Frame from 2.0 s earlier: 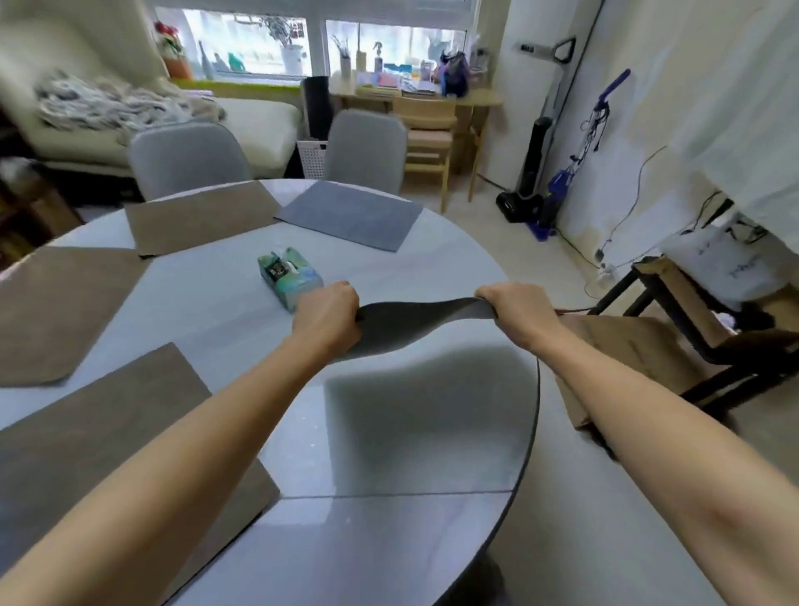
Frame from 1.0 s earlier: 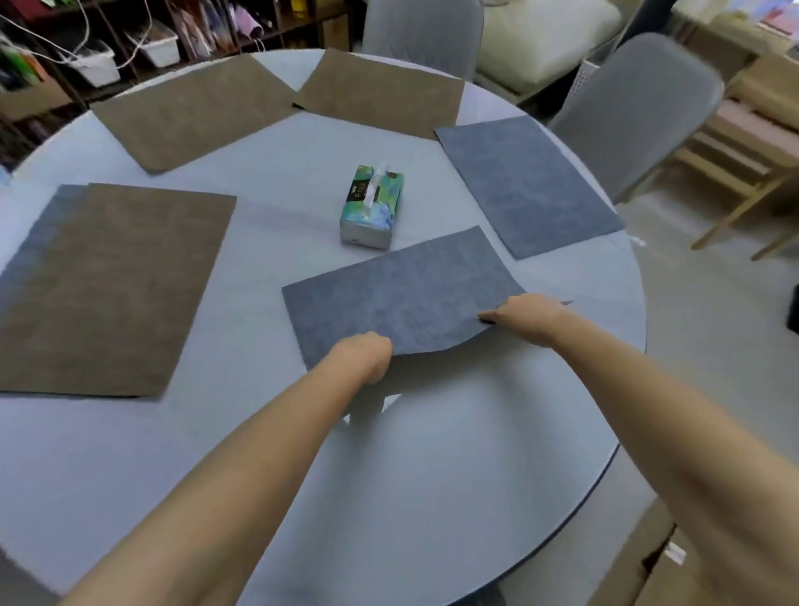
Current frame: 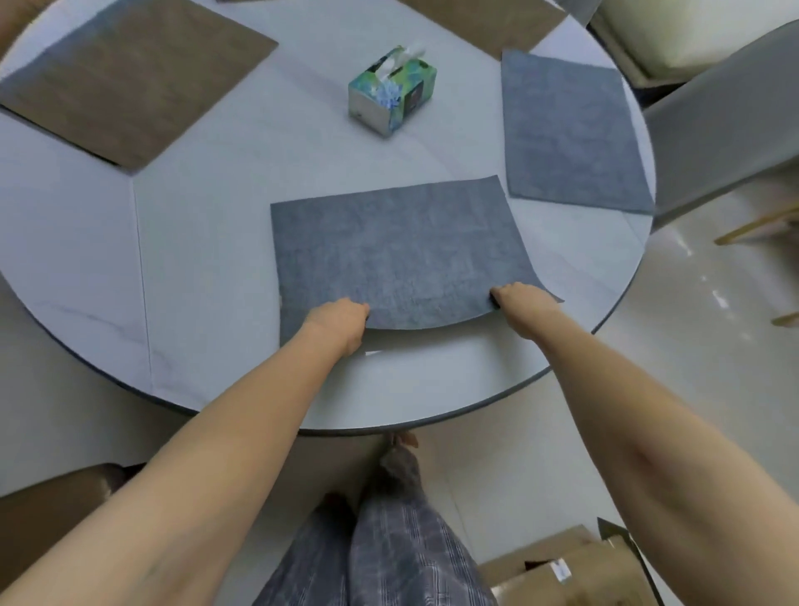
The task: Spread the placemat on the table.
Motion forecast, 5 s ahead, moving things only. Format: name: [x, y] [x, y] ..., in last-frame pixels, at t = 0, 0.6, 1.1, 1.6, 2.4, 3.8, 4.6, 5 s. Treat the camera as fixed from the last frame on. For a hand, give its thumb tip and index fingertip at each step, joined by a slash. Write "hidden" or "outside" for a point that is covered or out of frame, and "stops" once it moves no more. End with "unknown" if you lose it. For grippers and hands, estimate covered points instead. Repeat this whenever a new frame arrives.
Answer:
blue-gray placemat: [399, 256] [407, 268] [423, 290] [426, 292] [431, 296] stops
left hand: [347, 323]/[362, 308] [398, 338]/[421, 311] [467, 371]/[441, 328] [487, 363]/[447, 323] [494, 368]/[452, 328] [340, 417]/[340, 372] [393, 375]/[369, 336] [423, 339]/[381, 322]
right hand: [514, 304]/[501, 302] [538, 315]/[506, 304] [550, 327]/[538, 330] [523, 346]/[529, 306] [524, 352]/[532, 311] [414, 385]/[423, 340] [402, 351]/[402, 317] [519, 324]/[536, 298]

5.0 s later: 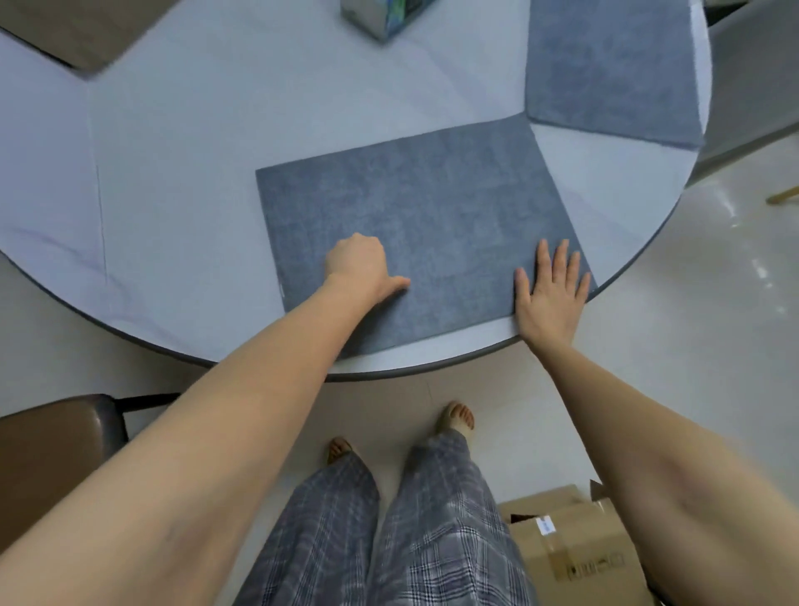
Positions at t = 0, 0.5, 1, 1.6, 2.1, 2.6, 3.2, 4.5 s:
left hand: [406, 282]/[361, 261] [495, 223]/[464, 135] [494, 222]/[462, 137] [492, 223]/[463, 132] [348, 196]/[327, 160] [307, 207]/[265, 174] [364, 267]/[324, 234] outside
right hand: [520, 271]/[543, 243] [501, 166]/[498, 132] [504, 152]/[511, 121] [506, 148]/[506, 125] [399, 187]/[394, 163] [369, 212]/[370, 177] [383, 251]/[387, 214] [117, 70]/[146, 86]

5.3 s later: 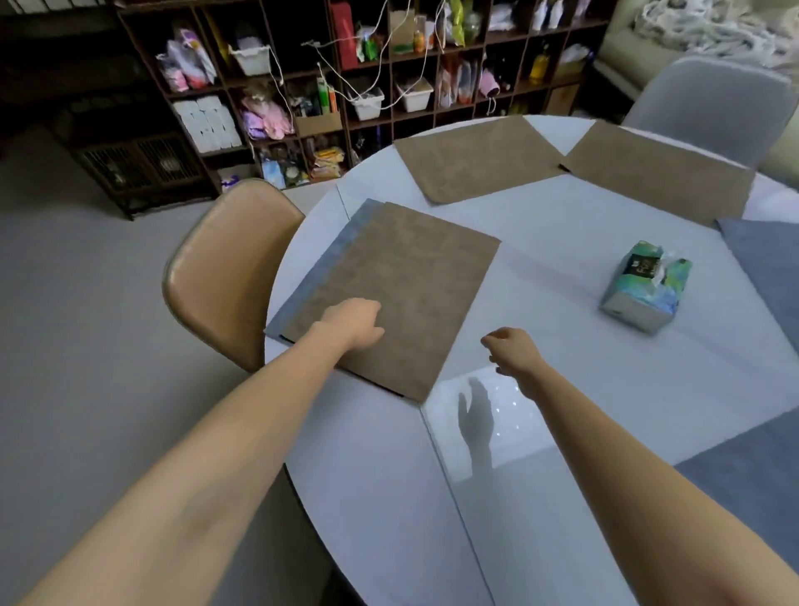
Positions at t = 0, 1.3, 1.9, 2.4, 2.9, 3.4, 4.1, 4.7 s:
brown placemat: [399, 297] [434, 369] [444, 410] [448, 413] [425, 454] [428, 471] stops
left hand: [382, 324]/[373, 308] [450, 468]/[433, 492] [399, 539]/[489, 487] [409, 538]/[470, 491] [410, 554]/[466, 582] [400, 573]/outside outside/[482, 567] [427, 581]/[455, 540]
right hand: [489, 347]/[492, 359] [537, 407]/[521, 388] [561, 456]/[573, 438] [491, 559]/[501, 554] outside outside outside outside

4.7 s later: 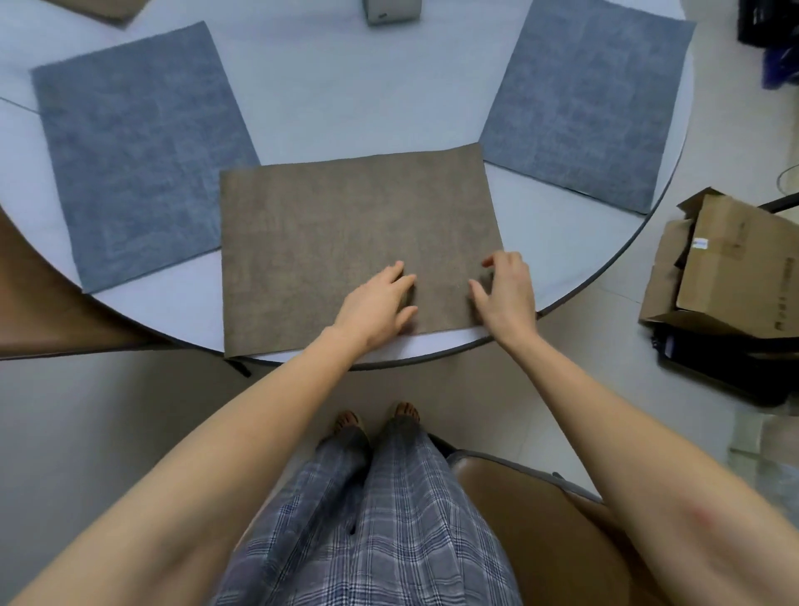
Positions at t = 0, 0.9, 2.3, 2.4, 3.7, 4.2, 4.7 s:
left hand: [415, 303]/[410, 268] [233, 339]/[215, 323] [407, 335]/[403, 252] [406, 336]/[404, 255] [409, 220]/[403, 169] [412, 229]/[397, 163] [311, 161]/[306, 148]
right hand: [474, 282]/[486, 268] [274, 346]/[342, 295] [448, 310]/[503, 285] [451, 311]/[504, 285] [456, 211]/[480, 174] [449, 171]/[475, 141] [370, 163]/[381, 138]

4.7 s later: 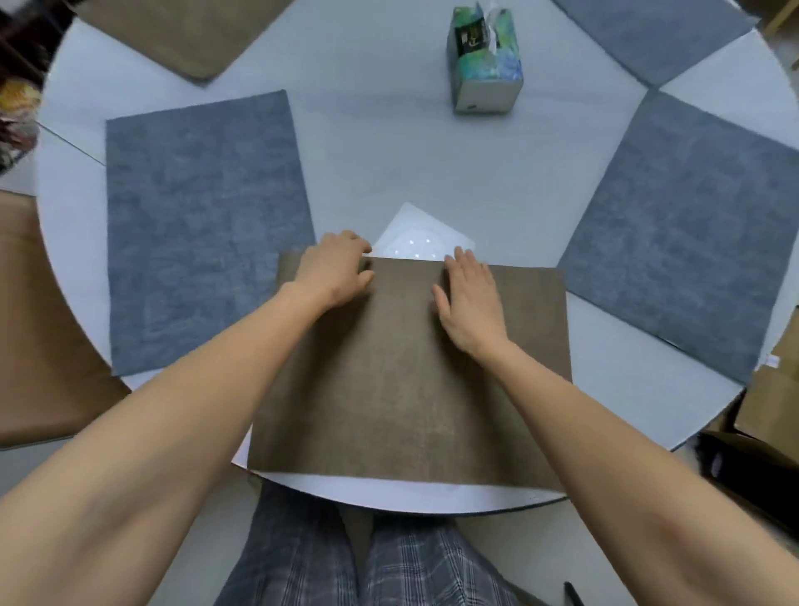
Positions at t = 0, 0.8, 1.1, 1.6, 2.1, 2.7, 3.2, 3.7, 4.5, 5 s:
blue-gray placemat: [202, 225] [201, 220] [151, 197] [139, 163] [140, 166] [140, 166] [140, 166] [140, 166] [156, 187] [162, 193]
left hand: [373, 268]/[369, 248] [214, 259]/[189, 208] [207, 227]/[176, 184] [223, 245]/[221, 205] [263, 323]/[276, 257] [257, 332]/[281, 296] [196, 396]/[218, 366] [70, 265]/[93, 233] [100, 247]/[149, 195] [100, 273]/[156, 211]
right hand: [438, 282]/[452, 252] [283, 214]/[293, 214] [219, 169]/[217, 173] [257, 190]/[268, 173] [309, 277]/[350, 255] [299, 369]/[341, 342] [186, 462]/[248, 415] [138, 322]/[164, 321] [167, 285]/[163, 291] [182, 310]/[153, 319]

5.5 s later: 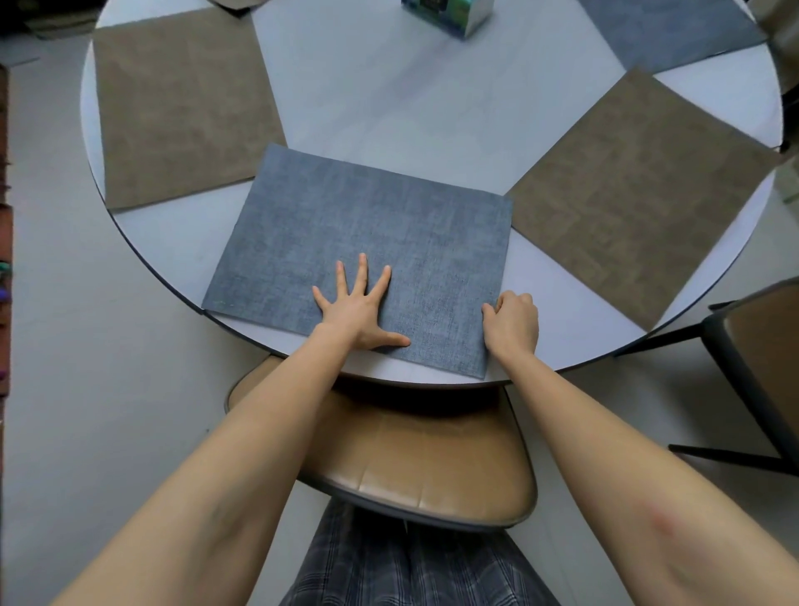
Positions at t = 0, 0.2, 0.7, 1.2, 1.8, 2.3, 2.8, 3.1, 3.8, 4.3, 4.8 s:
left hand: [410, 343]/[388, 266] [409, 343]/[387, 266] [408, 343]/[387, 265] [408, 344]/[386, 265] [393, 312]/[382, 259] [306, 296]/[309, 259] [275, 236]/[272, 230] [336, 198]/[341, 169] [352, 199]/[326, 153] [308, 194]/[292, 149] [242, 187]/[242, 177]
right hand: [490, 301]/[497, 310] [488, 303]/[497, 312] [487, 302]/[497, 311] [487, 302]/[497, 312] [441, 329]/[455, 289] [358, 284]/[378, 250] [355, 264]/[381, 241] [362, 206]/[381, 177] [452, 200]/[497, 192] [338, 231]/[369, 205] [340, 234]/[367, 208]

